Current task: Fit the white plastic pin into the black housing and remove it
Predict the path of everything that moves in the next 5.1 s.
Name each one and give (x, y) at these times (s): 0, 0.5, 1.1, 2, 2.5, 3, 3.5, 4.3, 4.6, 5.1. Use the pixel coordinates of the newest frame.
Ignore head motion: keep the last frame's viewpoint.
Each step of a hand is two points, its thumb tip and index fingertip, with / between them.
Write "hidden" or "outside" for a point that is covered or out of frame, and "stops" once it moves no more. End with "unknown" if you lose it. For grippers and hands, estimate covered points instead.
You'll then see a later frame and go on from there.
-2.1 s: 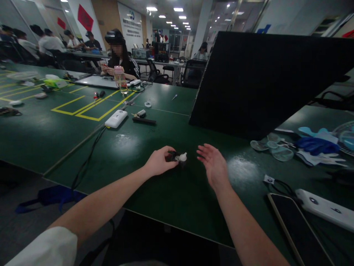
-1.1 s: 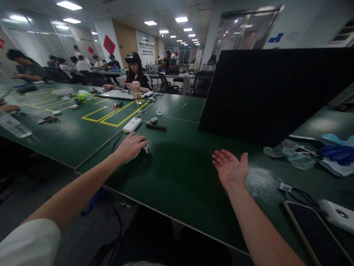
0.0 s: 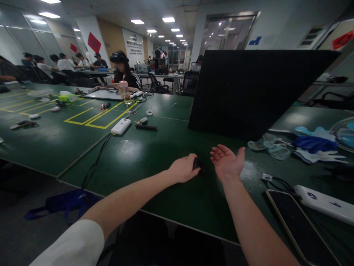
black plastic housing: (197, 164) (168, 147) (174, 157) (174, 158) (176, 159) (175, 158) (161, 150) (128, 135) (156, 141) (197, 159)
white plastic pin: hidden (182, 171) (182, 171) (185, 158) (185, 159) (183, 159) (169, 151) (133, 148) (140, 151) (155, 157)
small white ring gear: hidden (192, 163) (177, 158) (178, 160) (179, 160) (178, 160) (163, 150) hidden hidden hidden
left hand: (200, 169)/(196, 158) (168, 150)/(166, 140) (176, 163)/(178, 152) (178, 164)/(176, 155) (178, 164)/(177, 155) (177, 164)/(176, 154) (163, 155)/(163, 145) (129, 136)/(124, 132) (157, 143)/(153, 137) (197, 162)/(196, 151)
right hand: (243, 147)/(220, 145) (190, 164)/(190, 162) (181, 157)/(178, 152) (186, 158)/(185, 155) (186, 160)/(185, 158) (228, 147)/(208, 147) (232, 149)/(212, 147) (231, 147)/(209, 147) (237, 148)/(213, 146) (239, 147)/(219, 148)

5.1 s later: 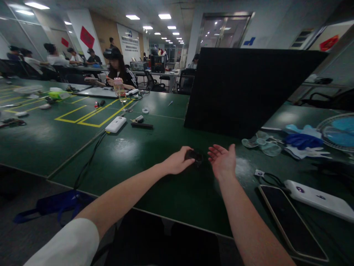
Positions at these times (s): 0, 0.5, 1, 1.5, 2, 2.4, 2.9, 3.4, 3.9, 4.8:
black plastic housing: (193, 156) (166, 145) (169, 154) (169, 154) (168, 152) (169, 153) (170, 155) (170, 155) (170, 155) (121, 137)
white plastic pin: (151, 155) (176, 166) (176, 166) (176, 166) (187, 163) (194, 161) (178, 154) (178, 156) (178, 156) (128, 146)
left hand: (193, 159)/(192, 148) (165, 151)/(164, 140) (173, 160)/(174, 149) (173, 161)/(174, 149) (168, 154)/(167, 145) (169, 157)/(168, 147) (175, 161)/(173, 152) (174, 161)/(173, 152) (172, 160)/(172, 150) (121, 142)/(124, 132)
right hand: (234, 144)/(214, 145) (182, 158)/(182, 158) (175, 155)/(173, 155) (178, 155)/(178, 155) (182, 175)/(181, 172) (195, 156)/(193, 153) (184, 152)/(181, 150) (183, 157)/(182, 157) (241, 147)/(218, 143) (230, 146)/(208, 143)

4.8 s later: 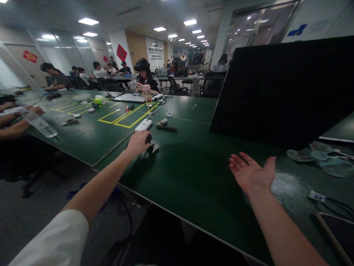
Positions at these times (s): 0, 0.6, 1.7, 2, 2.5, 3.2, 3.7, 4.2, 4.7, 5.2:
black plastic housing: (148, 139) (181, 143) (197, 159) (196, 162) (188, 151) (196, 159) (194, 162) (196, 163) (195, 162) (172, 151)
white plastic pin: (155, 148) hidden (206, 170) (203, 169) (198, 168) (204, 160) (202, 163) (206, 165) (207, 165) (181, 152)
small white ring gear: hidden hidden (213, 158) (200, 162) (188, 150) (199, 161) (197, 163) (200, 165) (199, 165) (175, 151)
left hand: (149, 143)/(151, 135) (184, 146)/(180, 140) (196, 163)/(197, 152) (201, 167)/(201, 157) (188, 154)/(186, 145) (199, 166)/(197, 156) (198, 167)/(197, 157) (200, 170)/(199, 159) (199, 169)/(198, 158) (175, 155)/(175, 145)
right hand: (271, 158)/(241, 153) (277, 158)/(244, 152) (216, 161)/(213, 158) (203, 162)/(200, 161) (203, 170)/(195, 163) (204, 162)/(203, 157) (250, 153)/(237, 151) (207, 164)/(206, 164) (273, 158)/(241, 151) (279, 160)/(247, 153)

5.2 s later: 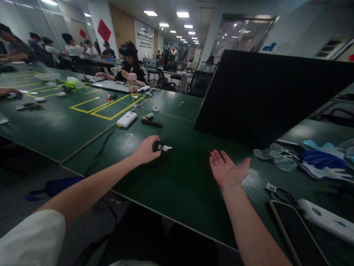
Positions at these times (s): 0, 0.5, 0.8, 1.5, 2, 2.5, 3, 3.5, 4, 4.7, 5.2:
black plastic housing: (157, 146) (126, 136) (132, 128) (206, 173) (177, 146) (181, 157) (178, 152) (180, 158) (179, 157) (168, 151) (150, 143)
white plastic pin: (166, 148) (133, 139) (135, 142) (161, 158) (186, 173) (186, 173) (186, 174) (193, 159) (189, 158) (178, 154) (135, 144)
small white ring gear: (160, 147) hidden hidden hidden (197, 165) (186, 157) (179, 152) (183, 160) (183, 159) (171, 153) hidden
left hand: (159, 151)/(160, 140) (125, 139)/(131, 131) (134, 128)/(128, 123) (209, 180)/(210, 169) (176, 150)/(174, 141) (184, 163)/(185, 153) (179, 156)/(179, 146) (182, 164)/(182, 154) (184, 163)/(182, 153) (171, 157)/(171, 146) (128, 145)/(137, 140)
right hand: (250, 157)/(225, 150) (245, 154)/(221, 148) (245, 155)/(221, 147) (238, 150)/(225, 150) (196, 165)/(196, 164) (187, 161)/(182, 159) (189, 175)/(183, 170) (194, 160)/(192, 155) (205, 153)/(202, 149) (248, 156)/(226, 151) (244, 154)/(223, 150)

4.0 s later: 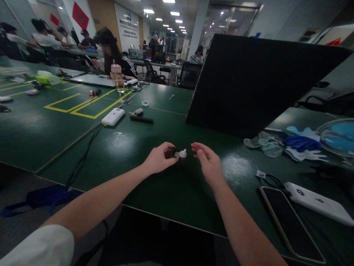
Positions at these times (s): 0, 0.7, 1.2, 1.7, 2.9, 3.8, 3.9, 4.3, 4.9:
black plastic housing: (173, 153) (160, 148) (141, 141) (124, 134) (159, 137) (169, 154) (170, 152) (171, 152) (171, 155)
white plastic pin: (183, 154) (171, 150) (124, 143) hidden hidden hidden hidden hidden (187, 153)
small white ring gear: (176, 155) (163, 149) hidden hidden (174, 165) (175, 155) (175, 153) (174, 153) (175, 157)
left hand: (177, 159)/(175, 149) (164, 154)/(163, 143) (116, 144)/(125, 139) (126, 136)/(119, 130) (160, 141)/(155, 132) (173, 159)/(172, 148) (174, 159)/(173, 148) (173, 158)/(172, 147) (174, 160)/(172, 150)
right hand: (199, 148)/(195, 143) (240, 147)/(219, 144) (237, 145)/(216, 143) (241, 146)/(218, 142) (177, 172)/(176, 160) (178, 158)/(175, 155) (179, 158)/(175, 155) (182, 161)/(179, 153) (188, 154)/(188, 149)

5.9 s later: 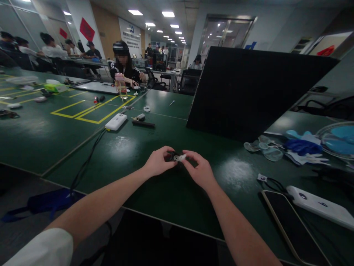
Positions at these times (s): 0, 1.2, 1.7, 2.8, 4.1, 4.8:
black plastic housing: (172, 156) hidden (133, 138) (164, 147) (172, 159) (174, 159)
white plastic pin: (182, 157) (124, 145) hidden hidden hidden (196, 174)
small white ring gear: (176, 158) hidden hidden (182, 168) hidden (175, 160)
left hand: (177, 163)/(175, 152) (116, 146)/(124, 141) (136, 137)/(131, 132) (166, 151)/(163, 142) (176, 166)/(175, 155) (174, 164)/(174, 154)
right hand: (183, 160)/(183, 155) (233, 148)/(210, 145) (235, 149)/(212, 144) (178, 170)/(175, 162) (181, 162)/(180, 161) (192, 158)/(197, 160)

